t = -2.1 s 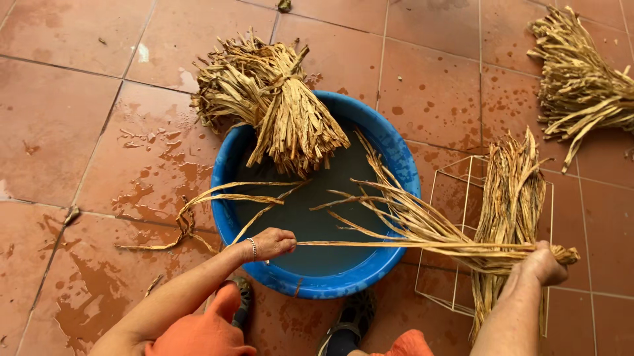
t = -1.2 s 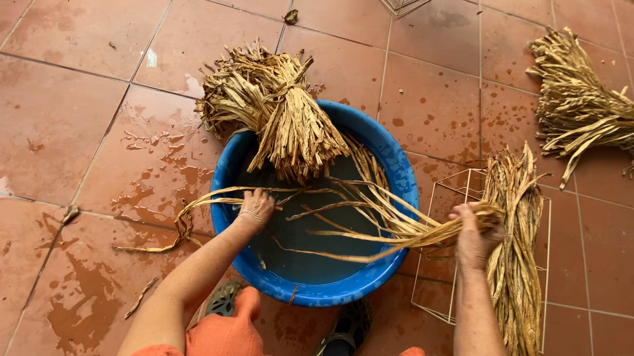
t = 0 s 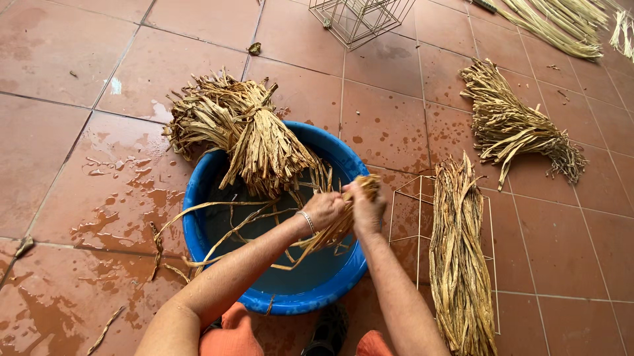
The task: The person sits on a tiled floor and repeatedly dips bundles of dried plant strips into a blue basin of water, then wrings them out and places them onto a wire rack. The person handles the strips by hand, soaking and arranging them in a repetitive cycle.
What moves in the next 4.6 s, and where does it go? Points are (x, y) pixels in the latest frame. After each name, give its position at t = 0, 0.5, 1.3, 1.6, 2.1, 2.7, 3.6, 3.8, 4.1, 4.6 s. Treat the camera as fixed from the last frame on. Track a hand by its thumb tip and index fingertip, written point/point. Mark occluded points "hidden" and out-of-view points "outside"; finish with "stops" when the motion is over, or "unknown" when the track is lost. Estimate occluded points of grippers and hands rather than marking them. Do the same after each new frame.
bundle of wet plant strips: (337, 227) (385, 222) (424, 237) (432, 237) (412, 234) (356, 254) (320, 241) (325, 237) (358, 231) (389, 235)
left hand: (339, 204)/(343, 211) (324, 232)/(322, 241) (274, 245)/(268, 257) (261, 250)/(257, 262) (257, 270)/(260, 258) (262, 212)/(259, 213) (329, 210)/(334, 207) (329, 210)/(336, 210) (322, 232)/(321, 244) (306, 250)/(303, 261)
right hand: (363, 182)/(363, 181) (425, 192)/(430, 188) (480, 218)/(494, 220) (489, 219)/(507, 225) (436, 210)/(439, 208) (362, 214)/(363, 219) (334, 203)/(330, 201) (341, 197)/(340, 199) (385, 192)/(387, 193) (435, 211)/(441, 208)

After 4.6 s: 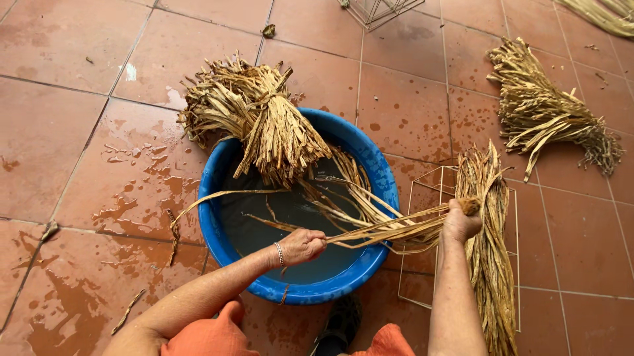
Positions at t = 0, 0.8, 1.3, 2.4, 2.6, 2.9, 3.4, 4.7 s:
bundle of wet plant strips: (406, 227) (437, 240) (424, 230) (334, 234) (341, 232) (336, 235) (361, 222) (430, 241)
long single plant strip: (228, 192) (228, 192) (228, 192) (271, 231) (294, 249) hidden hidden hidden
left hand: (321, 241)/(317, 251) (282, 251)/(278, 263) (269, 252)/(268, 233) (312, 212)/(314, 213) (326, 219)/(328, 221) (343, 208)/(345, 205) (337, 218)/(336, 224) (273, 238)/(273, 243)
right hand: (455, 202)/(462, 200) (495, 222)/(508, 223) (467, 205)/(476, 205) (345, 200)/(343, 194) (350, 199)/(348, 192) (349, 203)/(347, 196) (389, 185)/(389, 184) (492, 223)/(500, 223)

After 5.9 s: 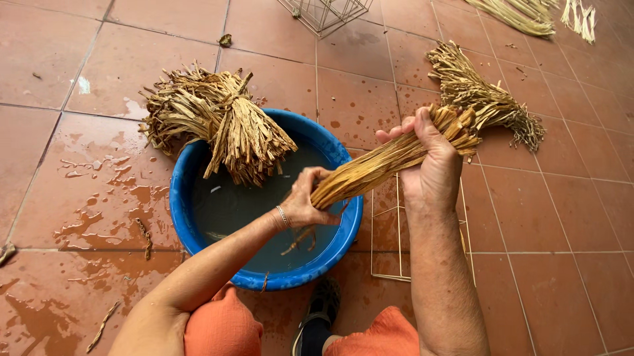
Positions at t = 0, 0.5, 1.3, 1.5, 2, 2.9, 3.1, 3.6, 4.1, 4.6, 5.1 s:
bundle of wet plant strips: (371, 168) (349, 176) (288, 245) (286, 247) (282, 228) (276, 226) (277, 228) (273, 234) (267, 225) (258, 208) (260, 201)
left hand: (339, 226)/(330, 167) (293, 216)/(292, 206) (252, 278)/(266, 261) (251, 263)/(256, 252) (302, 209)/(294, 188) (287, 194)/(284, 188) (289, 201)/(288, 192) (296, 217)/(295, 210) (287, 195)/(285, 193) (280, 160)/(280, 170) (272, 161)/(274, 167)
right hand: (426, 111)/(419, 116) (407, 135)/(405, 135) (299, 209)/(304, 209) (312, 209)/(318, 209) (307, 195)/(301, 194) (302, 189)/(297, 183) (304, 189)/(286, 178) (292, 171)/(290, 156) (282, 209)/(295, 163) (244, 216)/(253, 195) (252, 205)/(256, 203)

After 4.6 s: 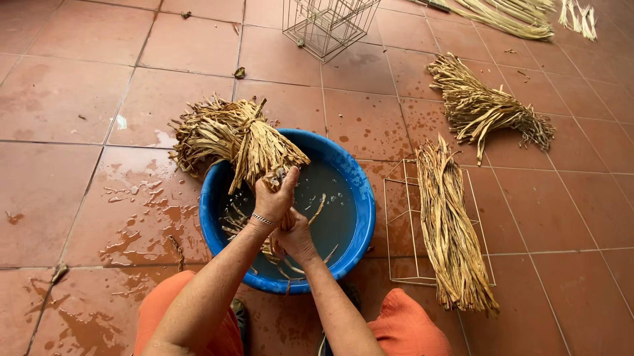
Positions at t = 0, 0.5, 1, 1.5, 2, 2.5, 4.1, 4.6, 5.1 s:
bundle of wet plant strips: (278, 218) (280, 212) (275, 196) (267, 189) (254, 193) (236, 182) (210, 215) (247, 218) (214, 211)
left hand: (295, 173)/(296, 182) (289, 174)/(290, 180) (294, 192)/(292, 190) (284, 175)/(287, 182) (249, 156)/(253, 172) (255, 171)/(259, 169) (136, 175)/(154, 195) unknown
right hand: (266, 227)/(273, 207) (272, 216)/(276, 215) (269, 205)/(279, 191) (266, 211)/(278, 202) (269, 220)/(278, 215) (269, 212)/(278, 209) (259, 231)/(264, 222) (258, 226)/(264, 226) (270, 231)/(278, 226)

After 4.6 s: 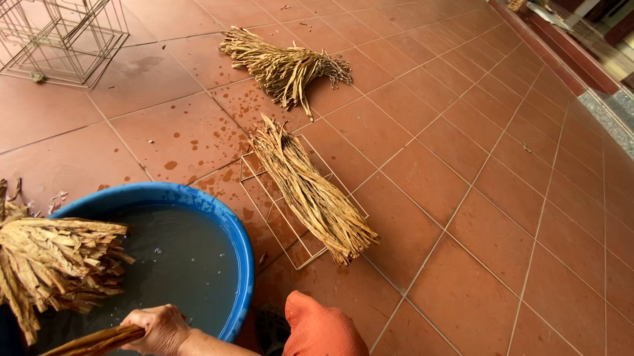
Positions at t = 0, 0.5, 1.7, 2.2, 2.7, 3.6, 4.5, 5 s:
bundle of wet plant strips: (89, 343) outside (88, 347) (87, 347) outside (242, 251) (312, 127) (303, 185)
right hand: (113, 340)/(122, 332) (135, 330)/(141, 319) (141, 323)/(159, 324) (153, 314)/(172, 317) (192, 314)/(190, 288) (262, 220)/(258, 223) (350, 173)/(352, 158) (322, 243)/(329, 220)

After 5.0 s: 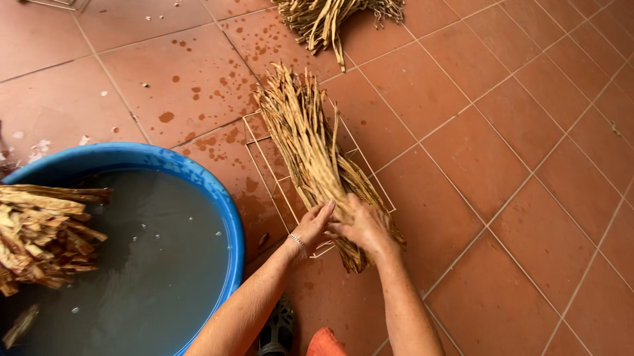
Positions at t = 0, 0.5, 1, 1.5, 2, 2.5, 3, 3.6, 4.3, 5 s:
bundle of wet plant strips: (315, 163) (310, 177) (306, 175) (305, 177) (298, 176) (302, 176) (304, 180) stops
left hand: (331, 203)/(332, 208) (314, 211)/(314, 204) (306, 213)/(303, 218) (315, 222)/(298, 210) (312, 220)/(300, 211) (313, 213)/(305, 218) (304, 219)/(295, 218) (298, 234)/(281, 213) (302, 229)/(281, 203) (180, 210)/(178, 198)
right hand: (333, 231)/(345, 203) (354, 214)/(357, 207) (327, 228)/(334, 222) (322, 146)/(336, 150) (291, 149)/(297, 141) (344, 146)/(347, 155) (362, 155)/(372, 148) (414, 258)/(411, 248) (393, 256)/(383, 252) unknown

